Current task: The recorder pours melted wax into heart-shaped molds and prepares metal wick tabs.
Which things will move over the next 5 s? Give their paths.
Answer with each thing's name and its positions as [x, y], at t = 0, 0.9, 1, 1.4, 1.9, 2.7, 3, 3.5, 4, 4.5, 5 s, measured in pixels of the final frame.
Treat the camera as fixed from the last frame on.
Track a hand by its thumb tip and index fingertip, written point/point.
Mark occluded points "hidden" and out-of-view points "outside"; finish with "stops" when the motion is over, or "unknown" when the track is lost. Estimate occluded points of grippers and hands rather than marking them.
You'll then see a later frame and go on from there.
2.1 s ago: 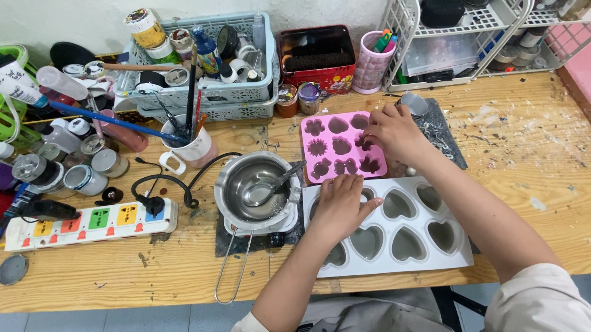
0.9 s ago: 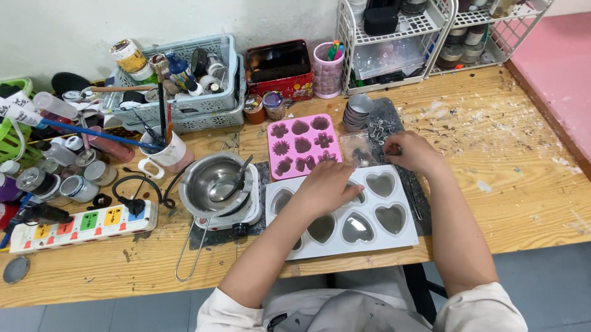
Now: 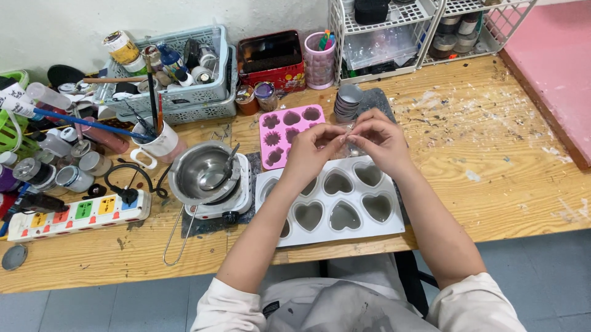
small metal wick tab with white wick: [347, 136] [329, 158] [329, 157] [327, 160] [326, 169] [322, 166] [322, 170] [322, 180] [324, 188] [324, 164] [273, 155]
left hand: [341, 138]/[343, 132] [326, 164]/[321, 150] [326, 164]/[324, 156] [323, 166]/[324, 157] [319, 174]/[321, 167] [316, 174]/[318, 165] [317, 176]/[318, 168] [318, 187]/[319, 184] [325, 199]/[328, 191] [321, 202]/[312, 177] [316, 191]/[289, 167]
right hand: [351, 140]/[352, 135] [337, 159]/[339, 153] [337, 160]/[337, 154] [337, 161]/[338, 153] [332, 169]/[329, 162] [330, 170]/[328, 161] [331, 172]/[330, 163] [328, 182]/[326, 173] [332, 189]/[328, 180] [334, 169]/[330, 160] [285, 158]/[280, 153]

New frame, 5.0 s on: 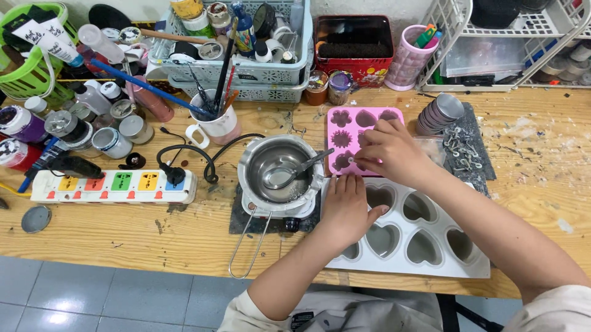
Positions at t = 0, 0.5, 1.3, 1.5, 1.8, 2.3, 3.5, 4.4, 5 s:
small metal wick tab with white wick: [351, 160] [341, 160] stops
small metal wick tab with white wick: hidden hidden hidden hidden hidden hidden hidden [468, 153] [432, 173]
left hand: [386, 208]/[356, 174] [386, 206]/[356, 174] [386, 206]/[355, 174] [385, 206]/[355, 172] [385, 206]/[356, 176] [385, 204]/[358, 171] [386, 203]/[379, 181] [448, 177]/[436, 164] [431, 177]/[429, 166]
right hand: [363, 166]/[359, 159] [352, 163]/[346, 157] [351, 165]/[344, 158] [351, 164]/[344, 156] [351, 163]/[344, 155] [384, 148]/[377, 140] [460, 173]/[461, 167] [470, 155]/[470, 151] [438, 177]/[434, 170]

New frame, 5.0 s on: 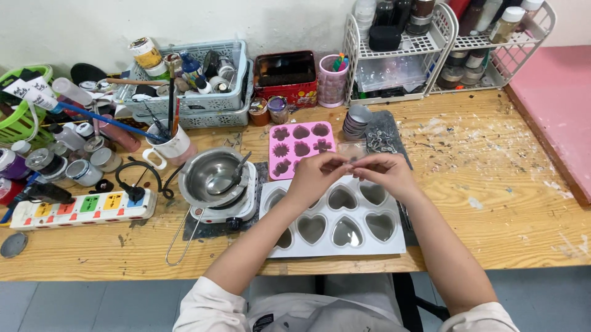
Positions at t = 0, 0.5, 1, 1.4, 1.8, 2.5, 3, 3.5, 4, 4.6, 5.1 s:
small metal wick tab with white wick: [352, 167] [341, 176] [326, 164] [318, 165] [315, 164] [299, 165] stops
left hand: [346, 169]/[346, 161] [332, 182]/[336, 165] [317, 176]/[322, 158] [309, 171]/[315, 161] [309, 170]/[313, 160] [305, 191]/[295, 185] [306, 190]/[294, 187] [306, 189]/[293, 185] [304, 185]/[297, 181] [341, 196]/[333, 188] [375, 167]/[377, 165]
right hand: [360, 171]/[357, 166] [350, 181]/[349, 173] [334, 163]/[334, 156] [327, 164]/[323, 160] [319, 162]/[317, 157] [305, 166]/[301, 160] [305, 166]/[302, 162] [303, 165]/[304, 159] [321, 150]/[318, 141] [391, 169]/[394, 161] [387, 166]/[390, 161]

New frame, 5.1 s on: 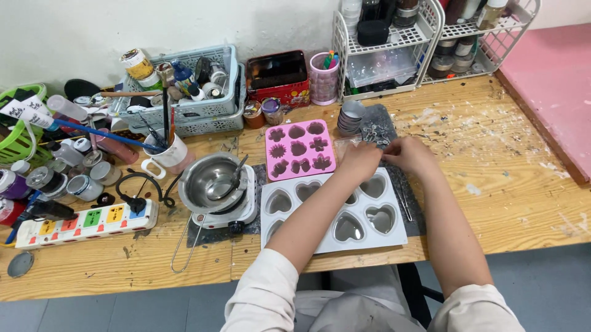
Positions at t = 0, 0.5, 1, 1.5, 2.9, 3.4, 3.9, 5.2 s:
small metal wick tab with white wick: hidden [380, 151] [383, 133] [364, 158] [341, 188] [339, 187] [354, 167] [307, 147]
left hand: [374, 160]/[375, 158] [367, 152]/[369, 152] [380, 132]/[381, 134] [354, 159]/[352, 156] [328, 193]/[328, 184] [326, 188]/[327, 181] [331, 203]/[324, 175] [326, 195]/[309, 183]
right hand: [386, 158]/[388, 153] [386, 152]/[388, 149] [390, 137]/[388, 133] [367, 165]/[366, 156] [337, 190]/[335, 179] [338, 186]/[335, 177] [350, 168]/[346, 160] [302, 149]/[300, 146]

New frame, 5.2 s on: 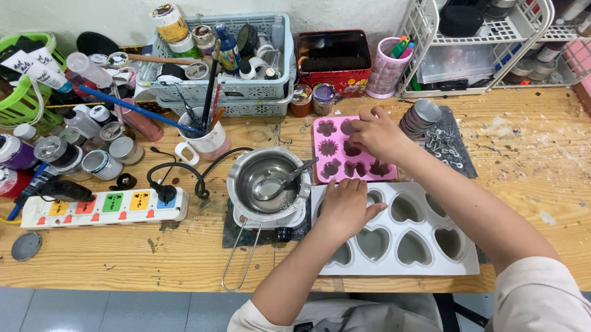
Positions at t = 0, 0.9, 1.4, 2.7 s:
left hand: [385, 207]/[361, 190] [383, 205]/[360, 187] [383, 206]/[360, 187] [430, 164]/[429, 164]
right hand: [356, 149]/[354, 145] [356, 147]/[356, 144] [360, 147]/[357, 140] [449, 166]/[451, 163]

